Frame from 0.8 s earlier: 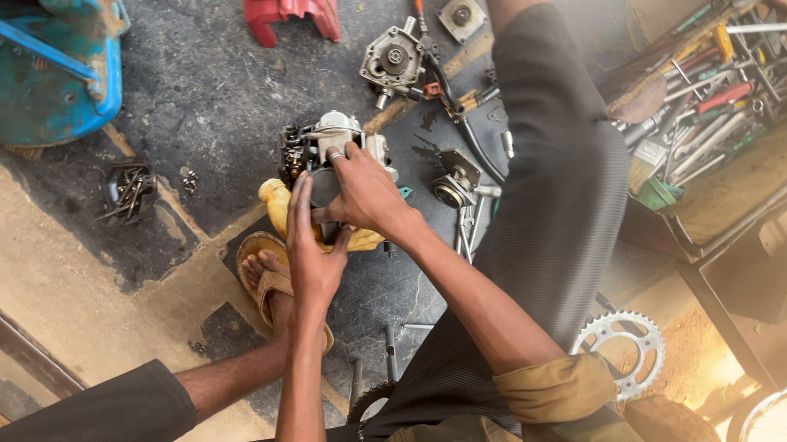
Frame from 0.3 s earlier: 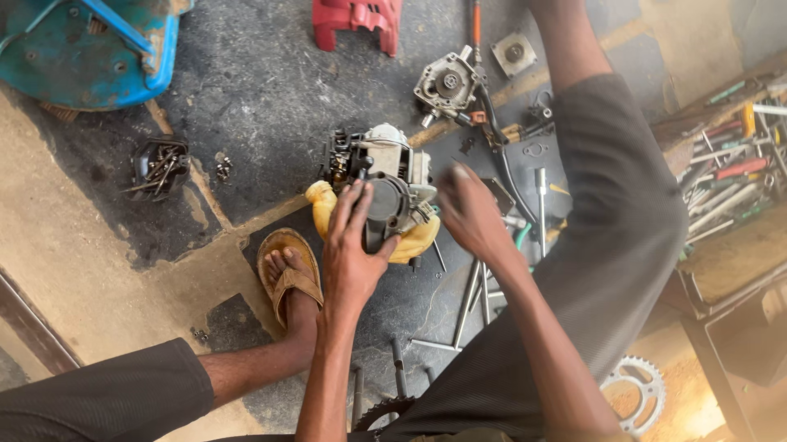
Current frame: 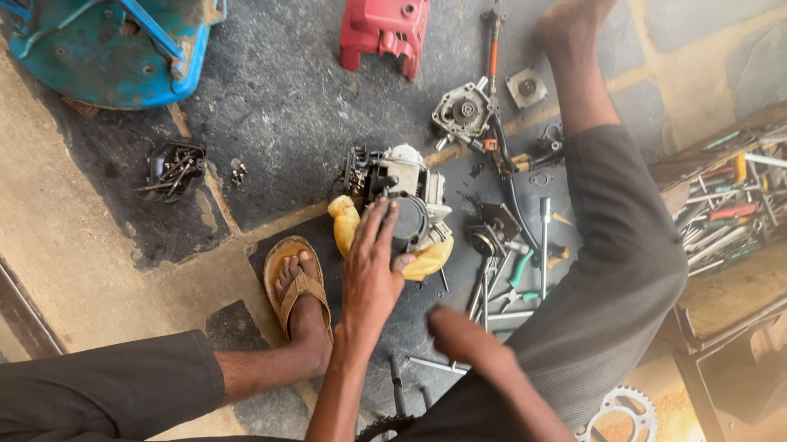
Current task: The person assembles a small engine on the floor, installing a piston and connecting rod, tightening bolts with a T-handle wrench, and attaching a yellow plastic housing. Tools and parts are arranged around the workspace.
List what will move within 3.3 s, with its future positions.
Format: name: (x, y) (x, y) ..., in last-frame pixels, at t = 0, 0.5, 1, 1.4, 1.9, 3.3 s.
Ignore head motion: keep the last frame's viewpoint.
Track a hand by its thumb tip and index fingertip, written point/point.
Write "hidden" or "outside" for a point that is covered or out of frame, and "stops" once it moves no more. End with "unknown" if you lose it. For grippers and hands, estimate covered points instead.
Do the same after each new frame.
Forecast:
right hand: (442, 334)/(433, 327) (381, 315)/(373, 304) (383, 331)/(379, 330) (444, 261)/(434, 245) (427, 249)/(420, 237) (440, 314)/(435, 311)

